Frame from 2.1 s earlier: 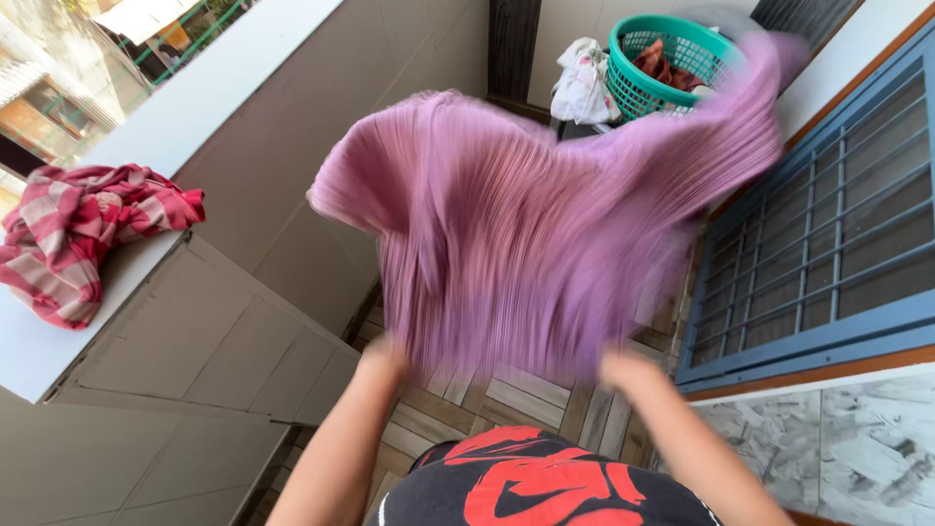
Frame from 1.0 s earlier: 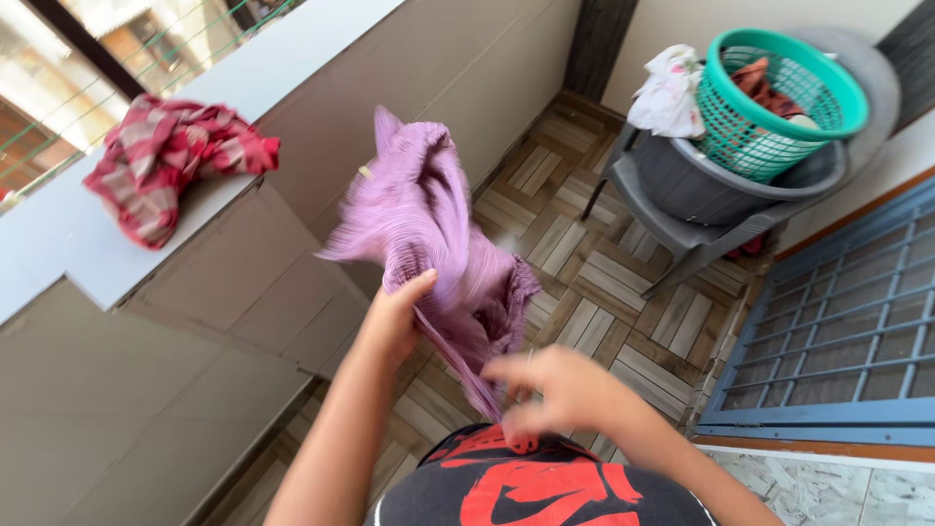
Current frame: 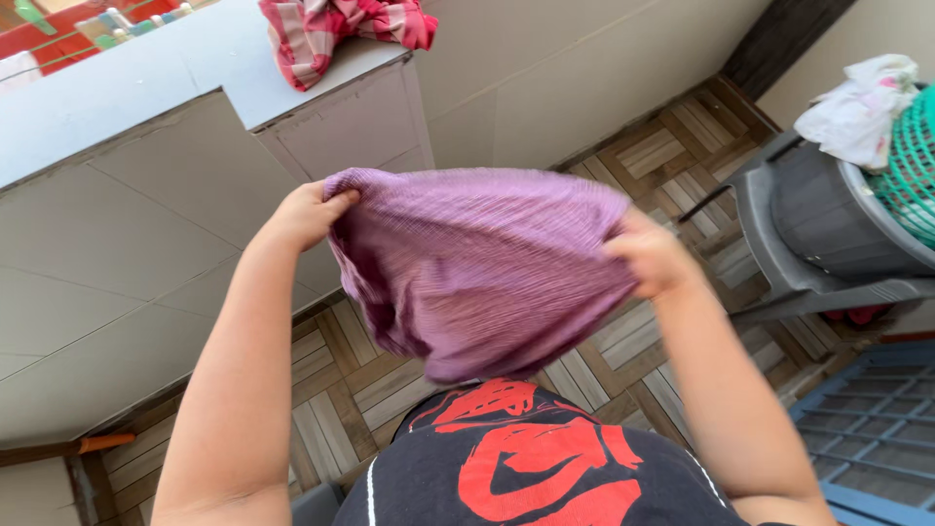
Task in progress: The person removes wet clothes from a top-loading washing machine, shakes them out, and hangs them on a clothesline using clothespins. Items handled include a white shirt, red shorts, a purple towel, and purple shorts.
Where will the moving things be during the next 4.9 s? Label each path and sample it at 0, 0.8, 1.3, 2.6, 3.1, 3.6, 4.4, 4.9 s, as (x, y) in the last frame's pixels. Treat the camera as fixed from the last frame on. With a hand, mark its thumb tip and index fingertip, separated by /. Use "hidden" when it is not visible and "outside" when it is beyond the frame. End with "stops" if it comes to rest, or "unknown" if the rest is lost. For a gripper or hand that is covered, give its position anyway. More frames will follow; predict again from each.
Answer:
light purple checked towel: (475, 266) (565, 232) (507, 255) (520, 232) (468, 245) (333, 211) (251, 163) outside
left hand: (362, 201)/(363, 195) (573, 204)/(570, 173) (524, 206)/(488, 143) (556, 157)/(544, 143) (408, 169)/(414, 151) (173, 127)/(172, 112) unknown
right hand: (605, 254)/(578, 203) (654, 242)/(648, 242) (549, 302)/(553, 297) (540, 283)/(555, 188) (520, 243)/(507, 230) (442, 255)/(437, 221) (291, 318)/(275, 293) (166, 125)/(154, 112)

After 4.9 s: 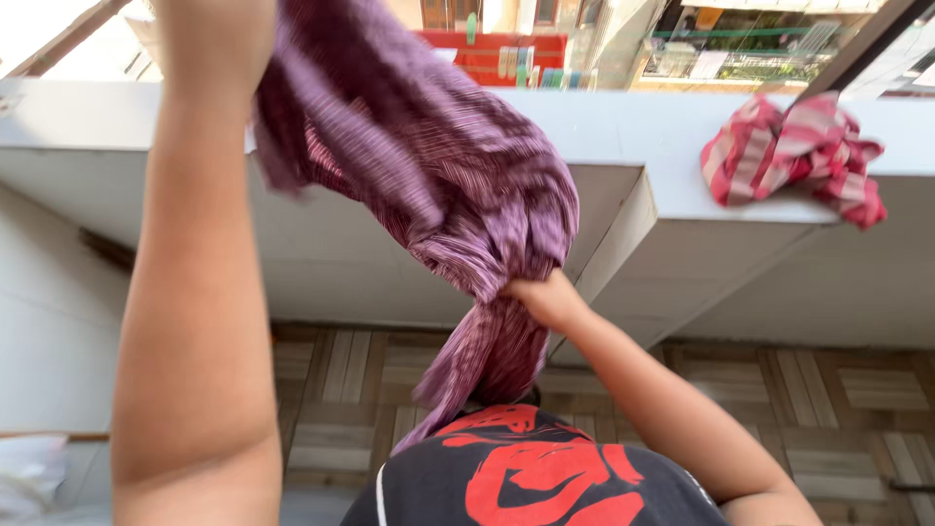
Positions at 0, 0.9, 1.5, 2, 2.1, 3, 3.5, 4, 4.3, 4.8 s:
light purple checked towel: (446, 183) outside outside (577, 45) (573, 53) (594, 43) (686, 29) (506, 7) (493, 59) (543, 63)
left hand: outside outside outside (477, 47)/(483, 42) (478, 49)/(483, 47) (479, 46)/(478, 46) (606, 26)/(616, 24) outside (405, 10)/(408, 10) (455, 14)/(458, 13)
right hand: (502, 288)/(497, 265) outside outside (657, 35)/(658, 20) (645, 49)/(649, 33) (679, 31)/(692, 27) (745, 18)/(755, 21) (564, 2)/outside (516, 58)/(532, 50) (641, 79)/(662, 65)

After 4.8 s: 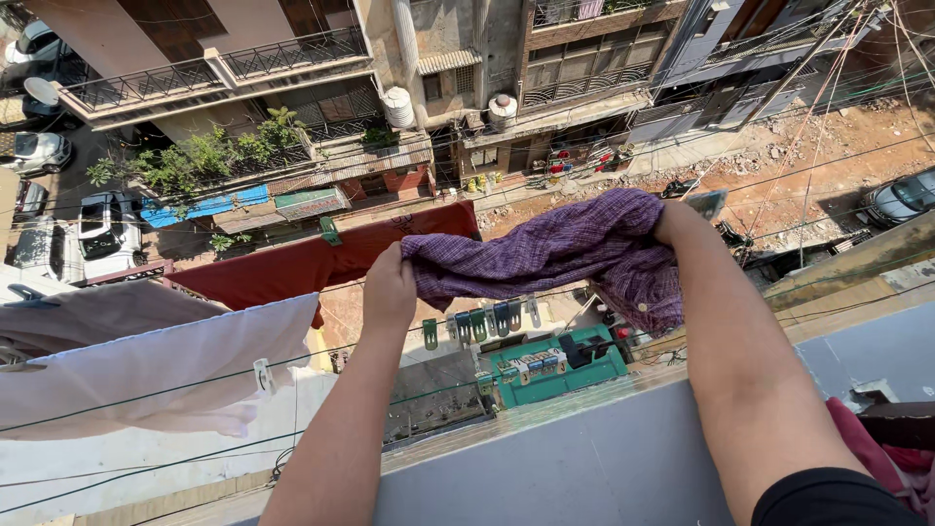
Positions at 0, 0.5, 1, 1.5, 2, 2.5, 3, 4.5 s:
light purple checked towel: (548, 251) (518, 242) (541, 247) (544, 289) (529, 290) (541, 280) (603, 267) (566, 281)
left hand: (410, 259)/(412, 250) (341, 257)/(344, 246) (374, 273)/(375, 274) (378, 298)/(371, 306) (364, 289)/(345, 302) (350, 298)/(342, 300) (322, 328)/(314, 332) (398, 312)/(408, 296)
right hand: (666, 206)/(686, 180) (665, 239)/(664, 205) (689, 181)/(687, 193) (622, 249)/(607, 214) (681, 258)/(718, 241) (729, 195)/(722, 205) (854, 131)/(869, 134) (759, 225)/(770, 224)

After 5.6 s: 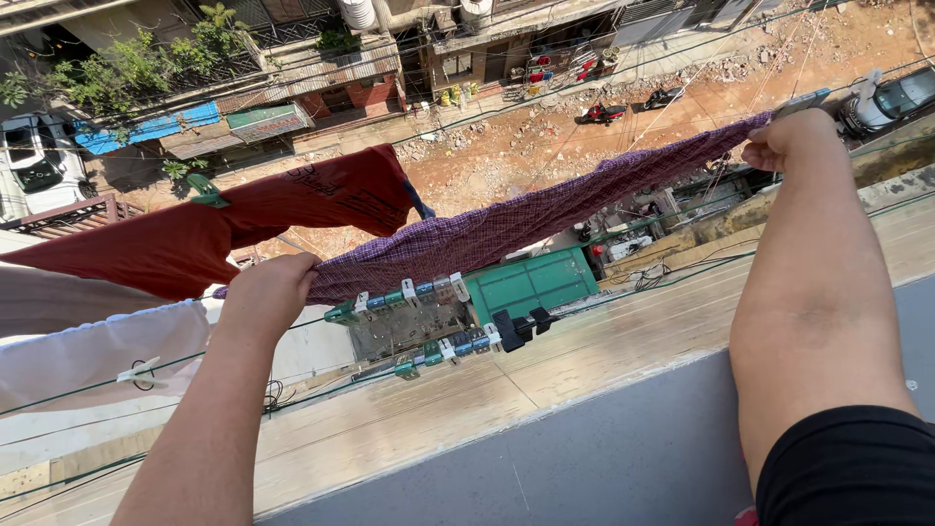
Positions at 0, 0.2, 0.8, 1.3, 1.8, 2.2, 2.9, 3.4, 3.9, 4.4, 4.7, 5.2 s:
light purple checked towel: (519, 222) (544, 218) (504, 220) (490, 218) (483, 212) (459, 212) (468, 220) (474, 217) (474, 215) (494, 217) (488, 221) (471, 215)
white clothespin: (459, 288) (459, 288) (459, 288) (459, 288) (470, 271) (467, 258) (488, 278) (514, 271) (496, 232) (523, 154) (514, 180) (494, 172)
left hand: (312, 272)/(314, 264) (311, 273)/(310, 265) (269, 269)/(281, 245) (263, 268)/(273, 238) (234, 265)/(252, 221) (250, 263)/(265, 243) (238, 261)/(260, 251) (283, 248)/(292, 217) (318, 250)/(332, 218) (316, 253)/(331, 236) (318, 249)/(333, 238) (315, 226)/(329, 199)
right hand: (757, 127)/(759, 131) (812, 129)/(821, 131) (736, 139)/(724, 125) (626, 118)/(633, 113) (452, 244)/(463, 260) (487, 244)/(465, 226) (475, 244)/(489, 262) (511, 253)/(533, 282) (504, 237)/(484, 233) (528, 153)/(524, 136) (513, 178)/(511, 165) (481, 200)/(490, 160)

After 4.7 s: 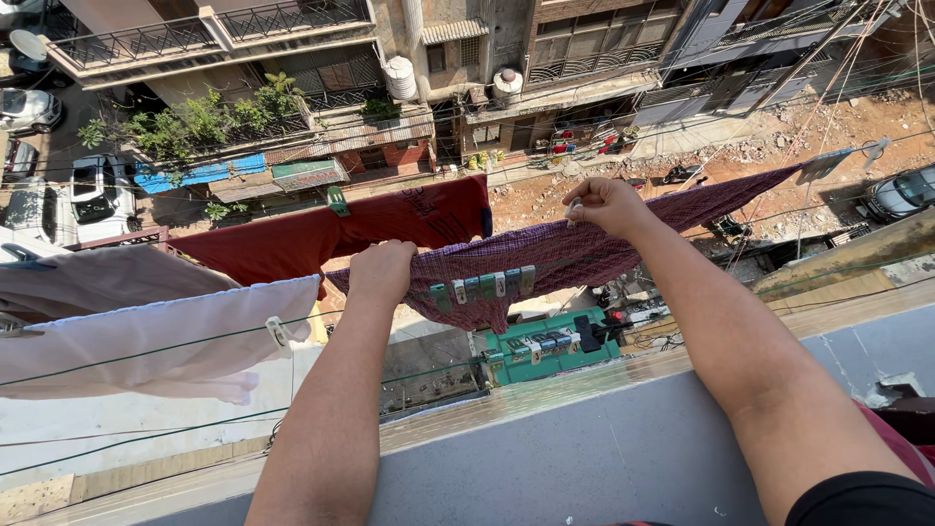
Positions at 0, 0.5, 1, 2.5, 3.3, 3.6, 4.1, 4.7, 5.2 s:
light purple checked towel: (544, 251) (530, 245) outside stops
white clothespin: (574, 213) (563, 202) (584, 190) (584, 190) hidden hidden hidden hidden hidden
left hand: (397, 263)/(409, 255) (397, 243)/(411, 220) (465, 231)/(484, 217) outside outside outside unknown
right hand: (571, 213)/(569, 202) (550, 227)/(558, 193) (544, 291)/(543, 268) outside outside outside outside outside unknown

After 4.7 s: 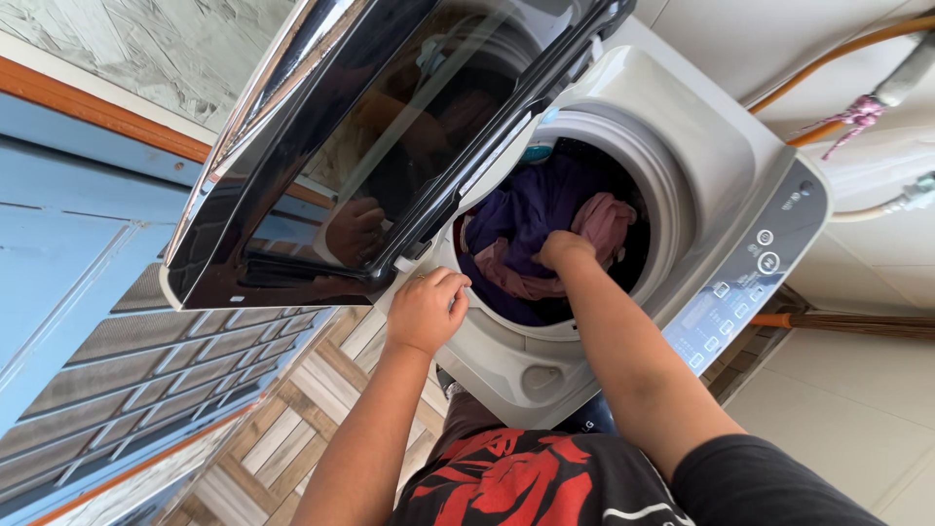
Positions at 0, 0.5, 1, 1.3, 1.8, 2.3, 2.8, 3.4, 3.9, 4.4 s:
dark violet garment: (529, 216) (605, 263) (632, 477) outside outside outside outside outside outside outside
left hand: (458, 289)/(464, 285) (453, 365)/(457, 353) (481, 414)/(479, 381) (517, 484)/(498, 419) outside outside outside outside outside outside
right hand: (530, 253)/(558, 232) (682, 265)/(684, 248) (855, 456)/(863, 419) outside outside outside outside outside outside outside

